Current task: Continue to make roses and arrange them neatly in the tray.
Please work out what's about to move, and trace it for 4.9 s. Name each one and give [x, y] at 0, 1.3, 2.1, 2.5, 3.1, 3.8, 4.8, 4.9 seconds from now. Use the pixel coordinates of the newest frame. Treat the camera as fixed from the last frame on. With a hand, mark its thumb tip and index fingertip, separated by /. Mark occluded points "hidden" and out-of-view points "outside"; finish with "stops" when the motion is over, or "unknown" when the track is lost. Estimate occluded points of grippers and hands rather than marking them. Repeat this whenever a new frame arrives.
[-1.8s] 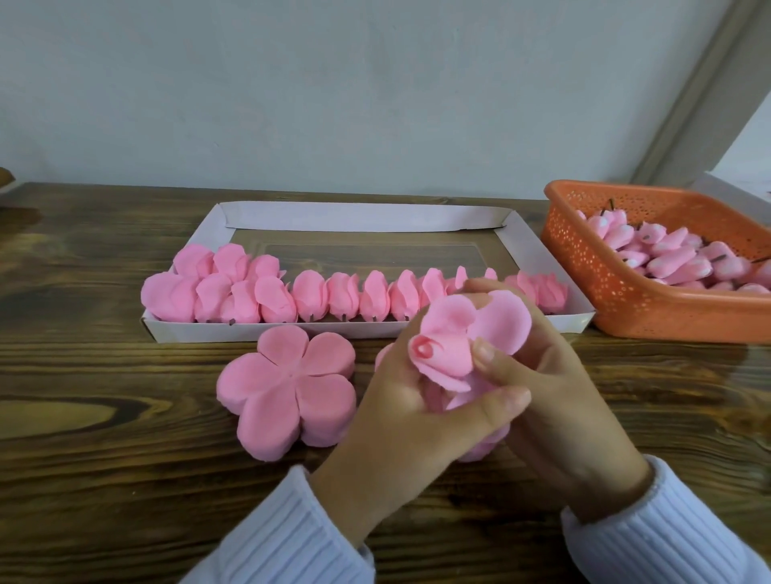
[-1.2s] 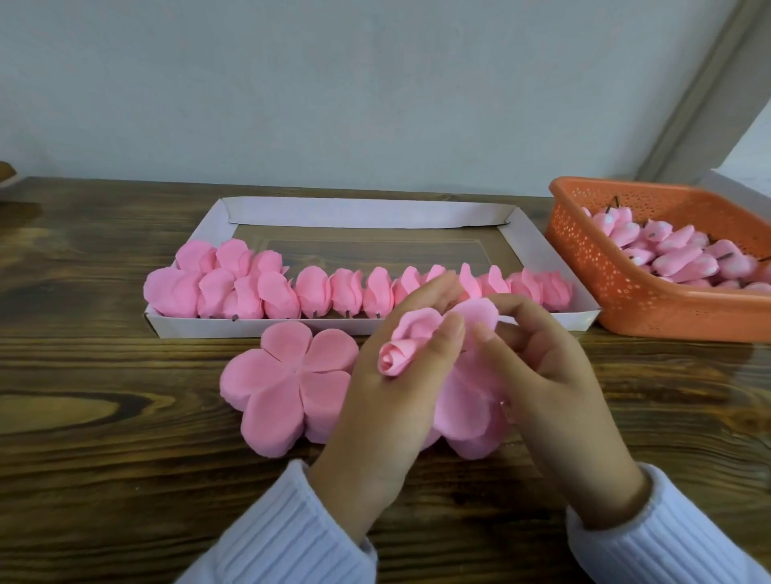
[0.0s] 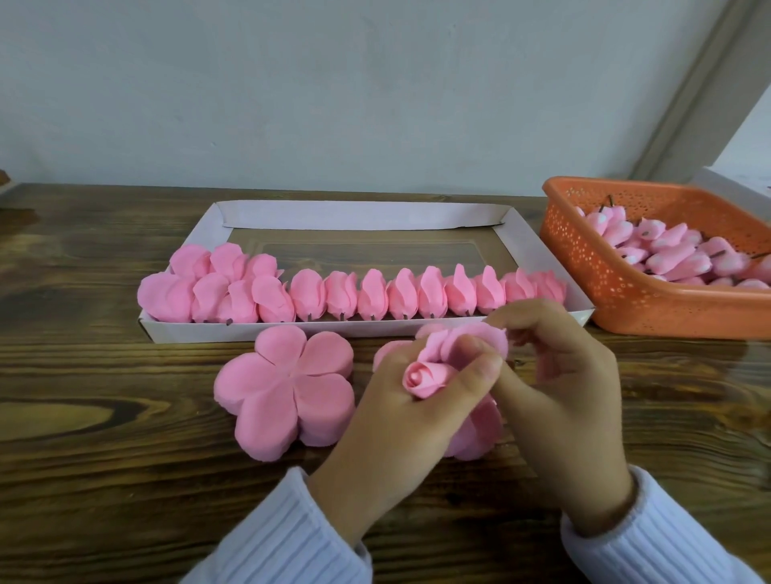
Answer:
pink foam rose: [442, 364] [429, 364] [407, 345] [418, 350] [404, 341] [444, 361] [419, 355] [425, 355]
left hand: [496, 371]/[502, 369] [501, 375]/[532, 349] [465, 331]/[468, 298] [465, 340]/[467, 295] [457, 326]/[463, 296] [497, 373]/[506, 366] [509, 352]/[492, 355] [498, 368]/[499, 353]
right hand: [461, 338]/[474, 325] [440, 384]/[424, 331] [469, 325]/[476, 319] [494, 316]/[451, 335] [468, 336]/[470, 330] [461, 345]/[473, 333] [442, 362]/[420, 335] [449, 360]/[410, 331]

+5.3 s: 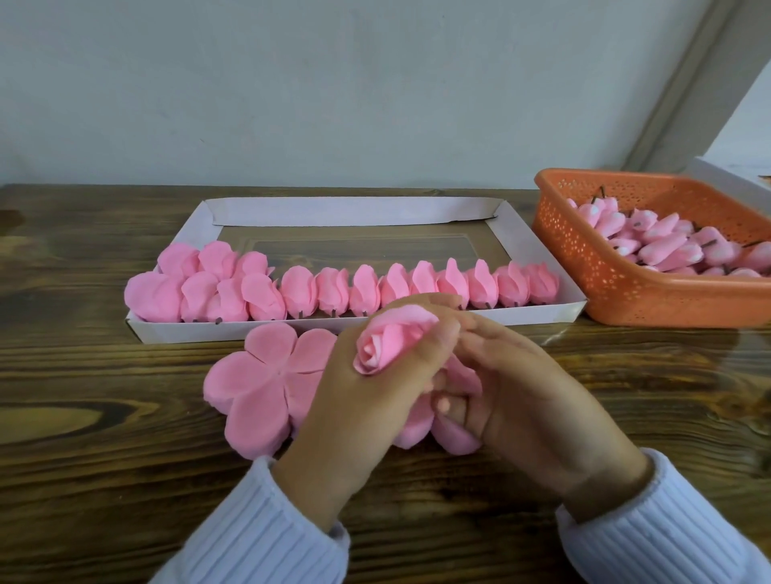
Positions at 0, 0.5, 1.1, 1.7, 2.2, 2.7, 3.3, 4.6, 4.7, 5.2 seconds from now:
pink foam rose: [394, 340] [401, 334] [439, 354] [423, 347] [404, 341] [373, 331] [389, 346] [434, 393] [419, 383] [392, 338]
left hand: [451, 329]/[473, 325] [446, 321]/[460, 318] [503, 381]/[495, 331] [497, 373]/[488, 364] [476, 352]/[467, 344] [445, 320]/[434, 342] [472, 349]/[468, 362] [469, 346]/[481, 336] [463, 336]/[488, 327] [463, 330]/[480, 299]
right hand: [449, 342]/[405, 321] [465, 331]/[494, 305] [477, 329]/[501, 302] [485, 320]/[468, 320] [423, 359]/[407, 389] [418, 355]/[397, 329] [429, 370]/[387, 342] [419, 378]/[409, 318] [441, 345]/[404, 317] [419, 355]/[395, 348]

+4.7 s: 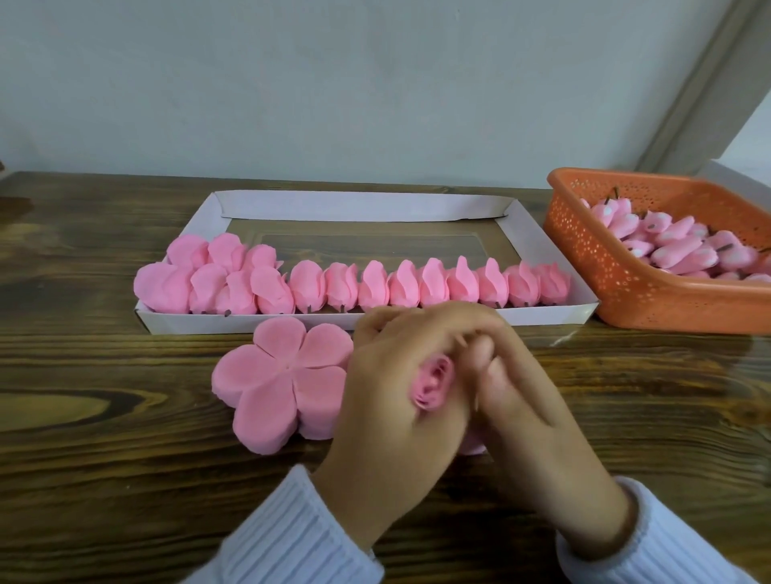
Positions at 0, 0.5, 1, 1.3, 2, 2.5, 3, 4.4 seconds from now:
pink foam rose: [432, 382] [406, 336] [412, 343] [415, 373] [260, 311] [267, 312] [265, 310] [287, 299]
pink five-petal foam sheet: [287, 370] [287, 370] [287, 370] [287, 370] [287, 370] [287, 370] [329, 380] [345, 328]
left hand: [479, 335]/[505, 326] [480, 329]/[497, 298] [483, 339]/[502, 338] [498, 356]/[537, 371] [232, 240]/[243, 288] [237, 241]/[248, 286] [232, 239]/[248, 283] [347, 243]/[357, 314]
right hand: [458, 344]/[417, 315] [433, 354]/[408, 345] [440, 361]/[401, 338] [438, 364]/[412, 419] [330, 321]/[329, 318] [339, 328]/[335, 327] [340, 329]/[330, 314] [365, 309]/[368, 318]

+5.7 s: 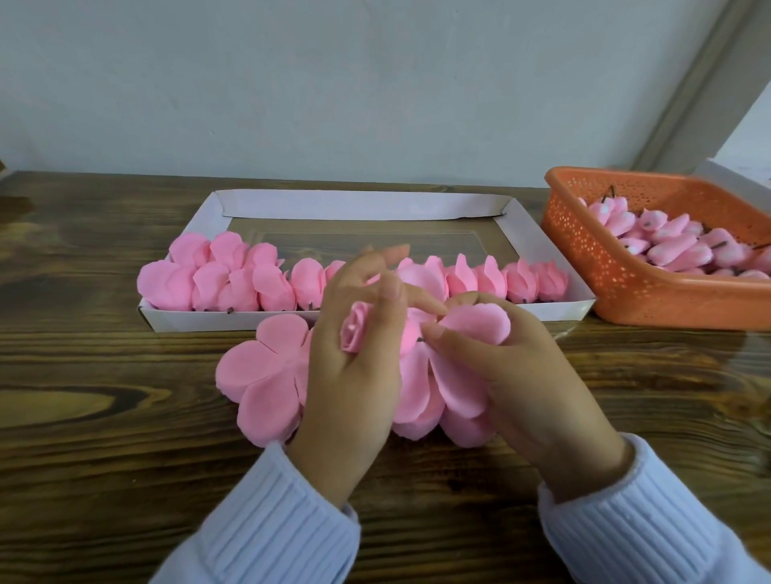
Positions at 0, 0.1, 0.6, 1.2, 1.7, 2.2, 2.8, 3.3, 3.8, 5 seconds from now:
pink foam rose: [360, 328] [366, 329] [378, 332] [388, 325] [392, 323] [400, 315] [401, 326] [425, 341] [417, 334] [372, 307]
pink five-petal foam sheet: [438, 344] [441, 345] [442, 338] [443, 353] [451, 334] [462, 319] [456, 333] [463, 307] [453, 309] [414, 342]
left hand: [390, 279]/[422, 285] [395, 281]/[443, 295] [412, 284]/[441, 245] [437, 295]/[380, 202] [444, 303]/[371, 213] [467, 317]/[487, 293] [448, 315]/[461, 277] [480, 327]/[469, 271] [465, 332]/[461, 293] [407, 282]/[436, 292]
right hand: [425, 330]/[430, 329] [428, 328]/[431, 329] [425, 332]/[430, 312] [422, 325]/[399, 304] [416, 346]/[397, 314] [417, 333]/[403, 297] [444, 301]/[411, 309] [457, 305]/[456, 305] [443, 313]/[445, 299] [416, 338]/[424, 295]

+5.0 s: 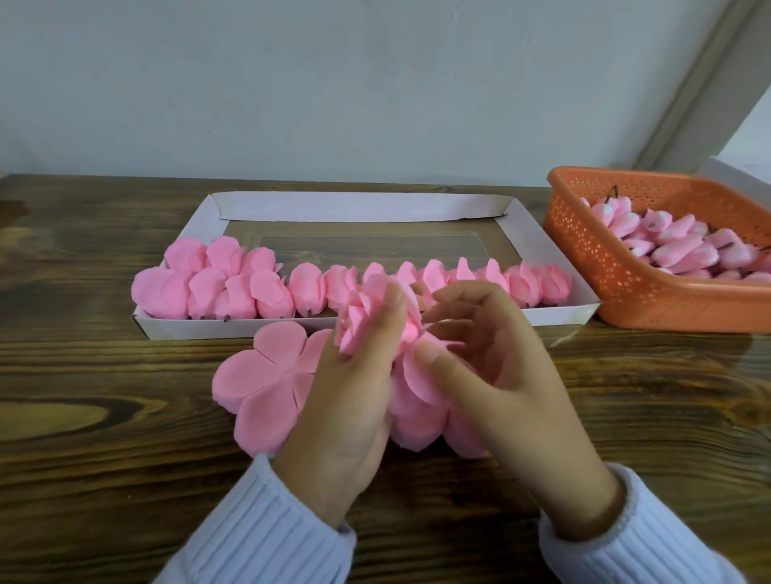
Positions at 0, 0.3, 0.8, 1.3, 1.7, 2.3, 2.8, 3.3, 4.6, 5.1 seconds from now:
pink foam rose: [371, 318] [400, 319] [363, 322] [392, 328] [407, 340] [389, 324] [411, 343] [359, 315] [417, 349] [409, 341]
pink five-petal foam sheet: [416, 355] [431, 386] [422, 371] [449, 331] [457, 318] [428, 381] [450, 411] [423, 334] [454, 324] [439, 315]
left hand: [408, 295]/[437, 301] [467, 333]/[473, 316] [414, 307]/[439, 306] [445, 313]/[459, 314] [462, 329]/[505, 328] [444, 288]/[452, 329] [491, 385]/[495, 325] [413, 295]/[437, 283] [481, 352]/[483, 355] [470, 341]/[467, 345]
right hand: [417, 349]/[426, 305] [415, 346]/[406, 311] [426, 345]/[395, 323] [454, 317]/[453, 341] [449, 322]/[449, 333] [406, 354]/[404, 325] [439, 338]/[392, 356] [426, 351]/[409, 310] [448, 323]/[472, 295] [463, 333]/[460, 290]

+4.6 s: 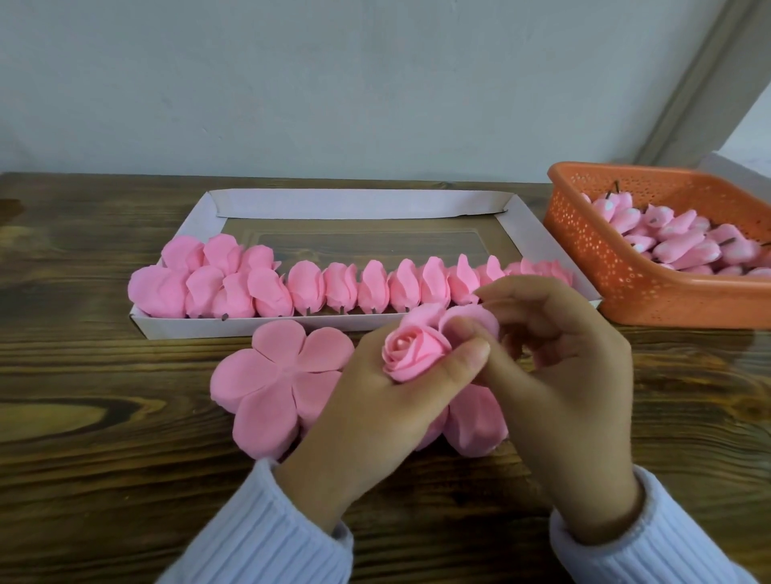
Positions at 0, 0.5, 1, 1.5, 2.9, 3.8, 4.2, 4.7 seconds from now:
pink foam rose: [417, 347] [409, 339] [408, 339] [404, 341] [404, 337] [389, 330] [411, 341] [435, 348]
pink five-petal foam sheet: [454, 321] [439, 312] [437, 299] [447, 302] [452, 312] [434, 308] [451, 313] [453, 326]
left hand: [482, 350]/[484, 353] [471, 339]/[468, 343] [466, 339]/[490, 326] [467, 333]/[480, 319] [495, 382]/[487, 333] [452, 325]/[451, 315] [474, 339]/[475, 331] [508, 396]/[482, 335]
right hand: [449, 321]/[472, 292] [464, 331]/[461, 287] [467, 348]/[418, 313] [455, 346]/[412, 314] [427, 360]/[421, 297] [451, 325]/[472, 301] [460, 323]/[489, 293] [493, 302]/[451, 298]

